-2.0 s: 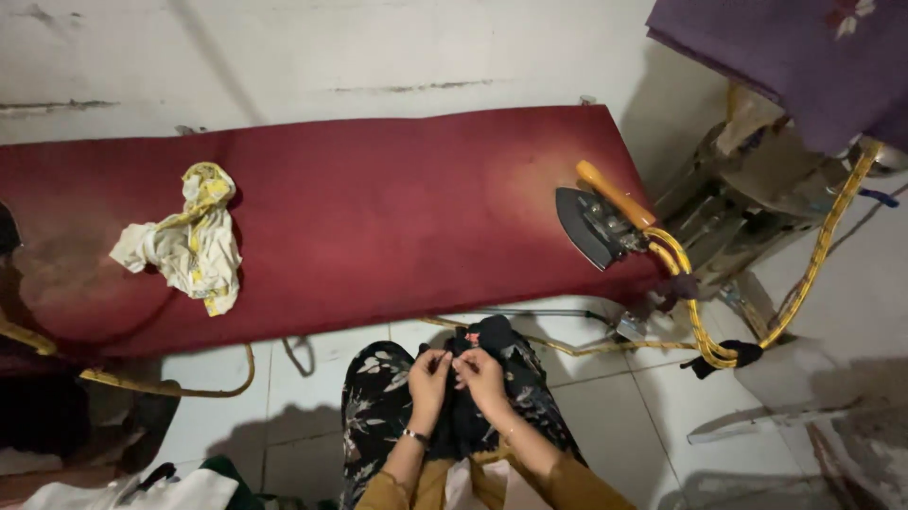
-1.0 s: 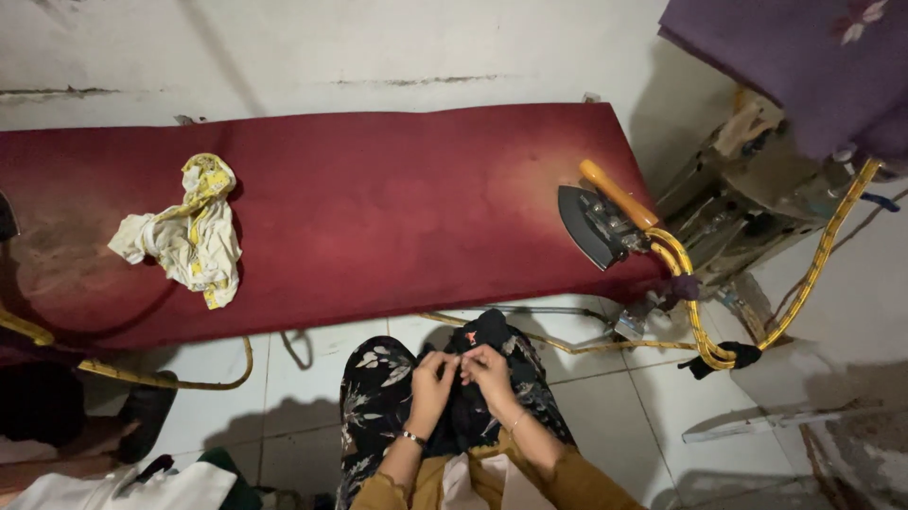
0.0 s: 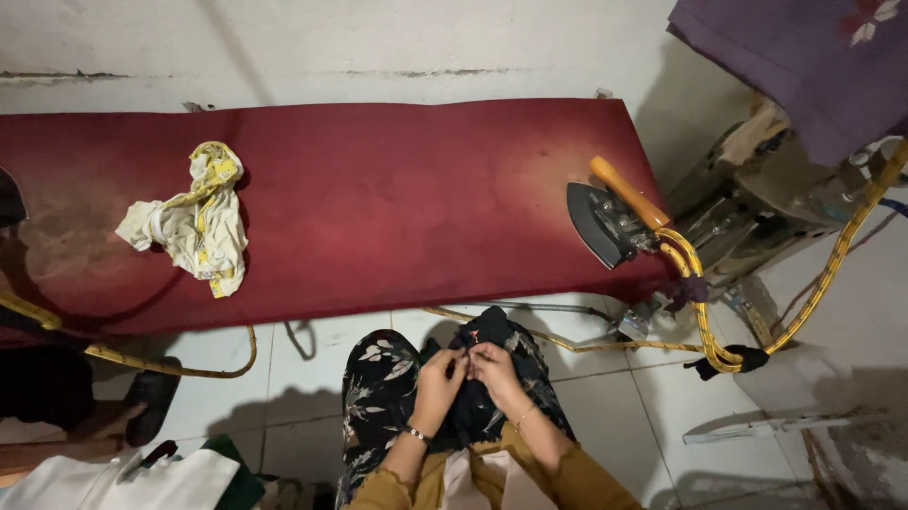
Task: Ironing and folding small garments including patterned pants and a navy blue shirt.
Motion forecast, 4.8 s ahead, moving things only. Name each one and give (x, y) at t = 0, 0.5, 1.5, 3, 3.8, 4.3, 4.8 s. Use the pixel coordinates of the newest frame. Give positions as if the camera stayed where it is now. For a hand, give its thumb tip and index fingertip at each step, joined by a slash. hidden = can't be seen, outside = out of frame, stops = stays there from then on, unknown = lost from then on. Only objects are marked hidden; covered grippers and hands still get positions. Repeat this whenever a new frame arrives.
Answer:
left hand: (464, 360)/(461, 351) (458, 356)/(454, 352) (460, 361)/(456, 354) (426, 379)/(419, 378) (436, 377)/(442, 375) (444, 376)/(448, 373) (449, 376)/(449, 374)
right hand: (471, 353)/(470, 353) (466, 356)/(467, 355) (470, 354)/(466, 353) (503, 355)/(506, 348) (473, 365)/(475, 362) (461, 374)/(461, 371) (468, 374)/(467, 373)

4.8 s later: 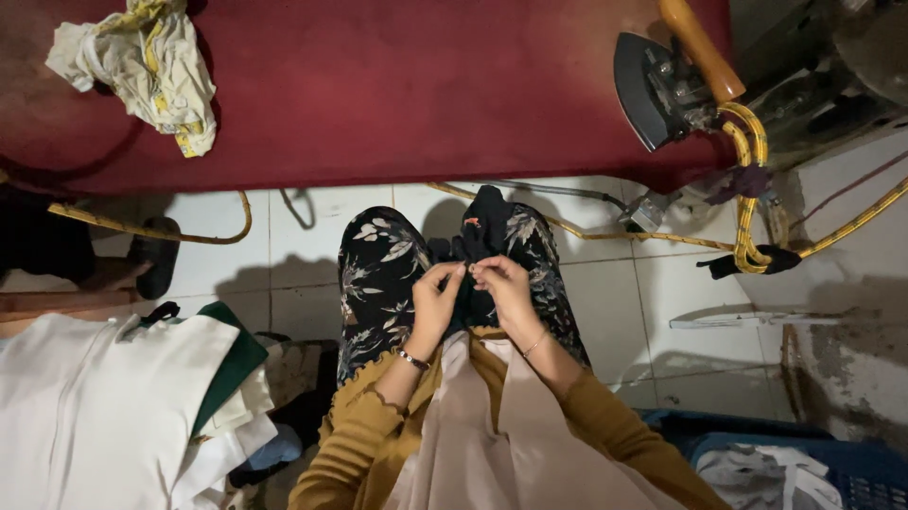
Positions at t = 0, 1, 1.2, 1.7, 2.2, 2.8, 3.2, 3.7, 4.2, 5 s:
small navy blue buttoned shirt: (475, 258) (473, 257) (471, 257) (470, 259) (471, 262) (473, 260) (465, 265) (511, 253) (507, 255) (499, 253)
left hand: (461, 269)/(461, 268) (463, 278)/(465, 270) (470, 284)/(464, 270) (466, 287)/(459, 274) (461, 273)/(460, 274) (489, 324)/(457, 289) (471, 297)/(461, 293) (500, 296)/(489, 290) (498, 303)/(491, 296) (486, 286)/(486, 281)
right hand: (480, 269)/(478, 267) (478, 272)/(475, 269) (479, 275)/(474, 271) (468, 279)/(466, 276) (479, 274)/(477, 277) (512, 272)/(504, 262) (498, 259)/(496, 255) (579, 301)/(580, 295) (553, 297)/(565, 296) (497, 293)/(494, 295)

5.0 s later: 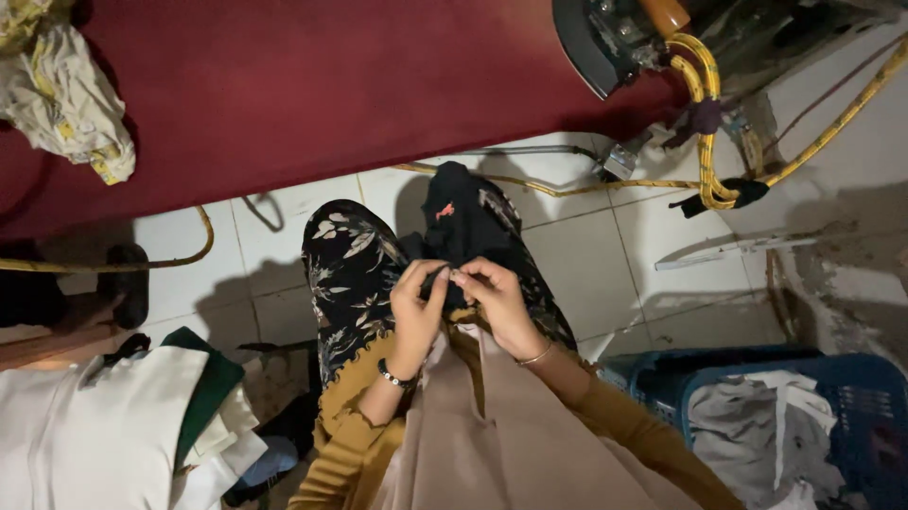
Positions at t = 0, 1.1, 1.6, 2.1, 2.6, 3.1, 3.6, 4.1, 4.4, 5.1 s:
small navy blue buttoned shirt: (455, 237) (428, 255) (460, 243) (448, 249) (439, 245) (443, 136) (414, 77) outside (405, 42) (409, 112)
left hand: (445, 271)/(444, 266) (435, 302)/(430, 289) (459, 294)/(454, 283) (423, 263)/(430, 258) (405, 270)/(404, 253) (283, 134)/(283, 95) (241, 37)/(260, 4) outside (338, 135)/(340, 125) (322, 86)/(309, 74)
right hand: (459, 277)/(457, 279) (449, 301)/(438, 295) (461, 288)/(459, 293) (470, 282)/(469, 254) (470, 254)/(464, 232) (594, 87)/(575, 71) (582, 47)/(572, 13) outside (525, 106)/(507, 89) (484, 46)/(495, 59)

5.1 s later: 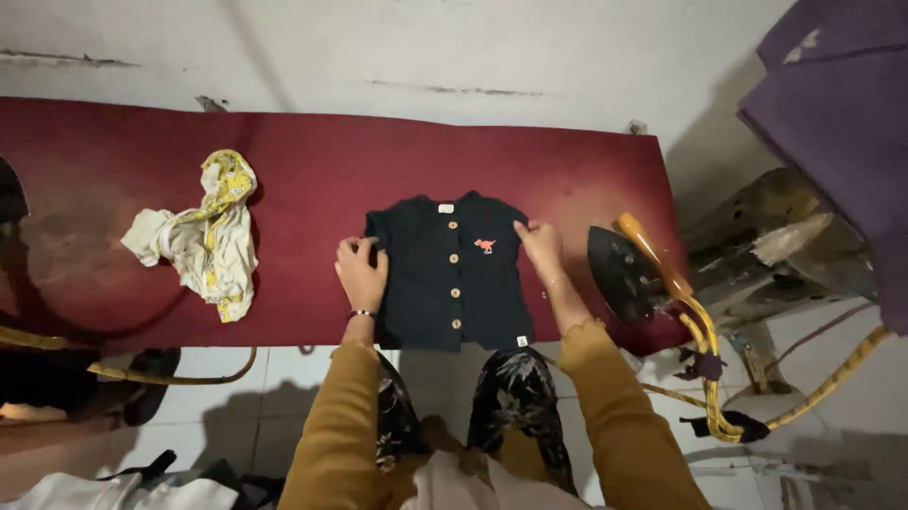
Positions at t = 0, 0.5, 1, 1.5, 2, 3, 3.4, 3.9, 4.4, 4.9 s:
small navy blue buttoned shirt: (451, 272) (451, 268) (431, 265) (437, 268) (439, 264) (456, 199) (460, 233) (431, 266) stops
left hand: (383, 250)/(374, 240) (384, 225)/(368, 236) (347, 219)/(338, 213) (394, 226)/(397, 208) (402, 219)/(386, 189) (361, 165)/(367, 147) (356, 204)/(343, 195) (409, 203)/(420, 182) (483, 243)/(486, 211) (482, 242)/(485, 211)
right hand: (520, 224)/(527, 233) (520, 205)/(520, 212) (533, 212)/(534, 199) (494, 220)/(500, 205) (501, 214)/(500, 194) (565, 170)/(571, 170) (610, 218)/(605, 213) (534, 209)/(531, 206) (501, 216)/(505, 221) (488, 230)/(498, 230)

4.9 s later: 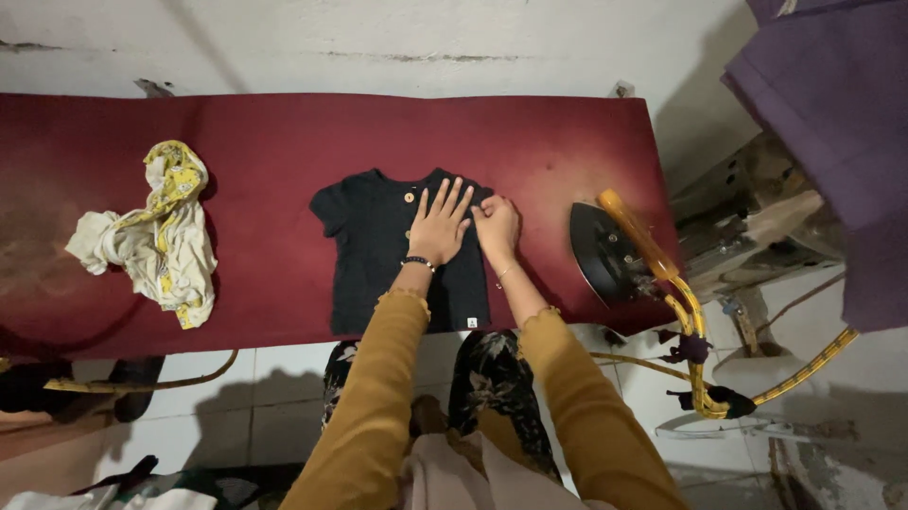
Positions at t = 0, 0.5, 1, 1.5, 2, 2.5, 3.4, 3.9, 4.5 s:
small navy blue buttoned shirt: (409, 251) (409, 251) (408, 251) (407, 251) (408, 250) (407, 248) (407, 249) (406, 245) (412, 227)
left hand: (468, 221)/(470, 188) (467, 222)/(469, 189) (466, 222)/(469, 189) (466, 221)/(468, 188) (467, 221)/(469, 188) (466, 221)/(469, 188) (467, 223)/(466, 201) (467, 216)/(472, 183) (326, 178)/(303, 172)
right hand: (475, 208)/(485, 207) (499, 206)/(502, 209) (479, 216)/(488, 209) (486, 213)/(495, 208) (491, 221)/(499, 215) (490, 215)/(498, 214) (465, 206)/(491, 199) (523, 191)/(532, 188) (505, 179)/(510, 171)

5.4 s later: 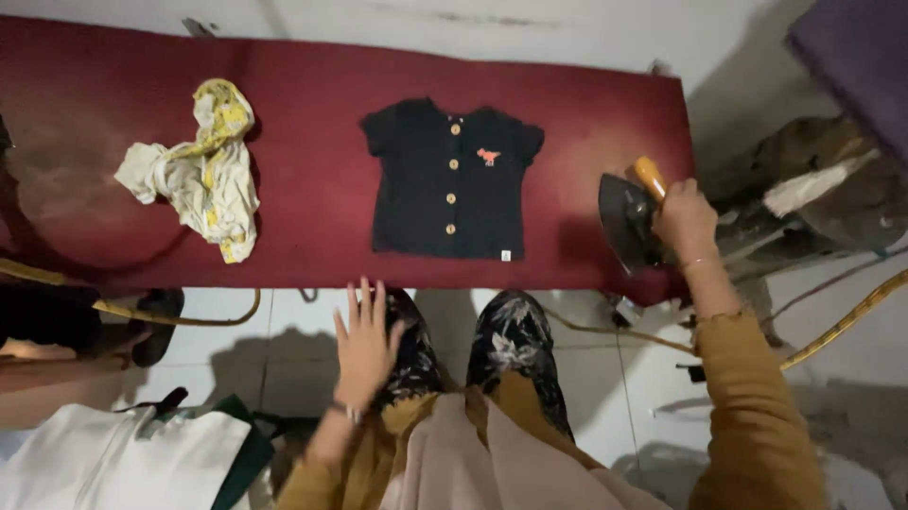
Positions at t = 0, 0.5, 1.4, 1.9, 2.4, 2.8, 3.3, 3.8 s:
black iron with wooden handle and yellow hose: (637, 220) (542, 189) (533, 148) (493, 233) (499, 158) (452, 173) (423, 195) (437, 200)
left hand: (402, 324)/(379, 284) (415, 379)/(400, 344) (408, 390)/(390, 355) (401, 390)/(383, 354) (417, 264)/(410, 229) (376, 379)/(358, 349) (378, 398)/(367, 368) (343, 419)/(335, 397)
right hand: (660, 209)/(676, 197) (558, 182)/(559, 164) (546, 124)/(556, 116) (508, 222)/(519, 205) (515, 139)/(524, 120) (455, 155)/(456, 132) (424, 174)/(411, 164) (447, 196)/(438, 177)

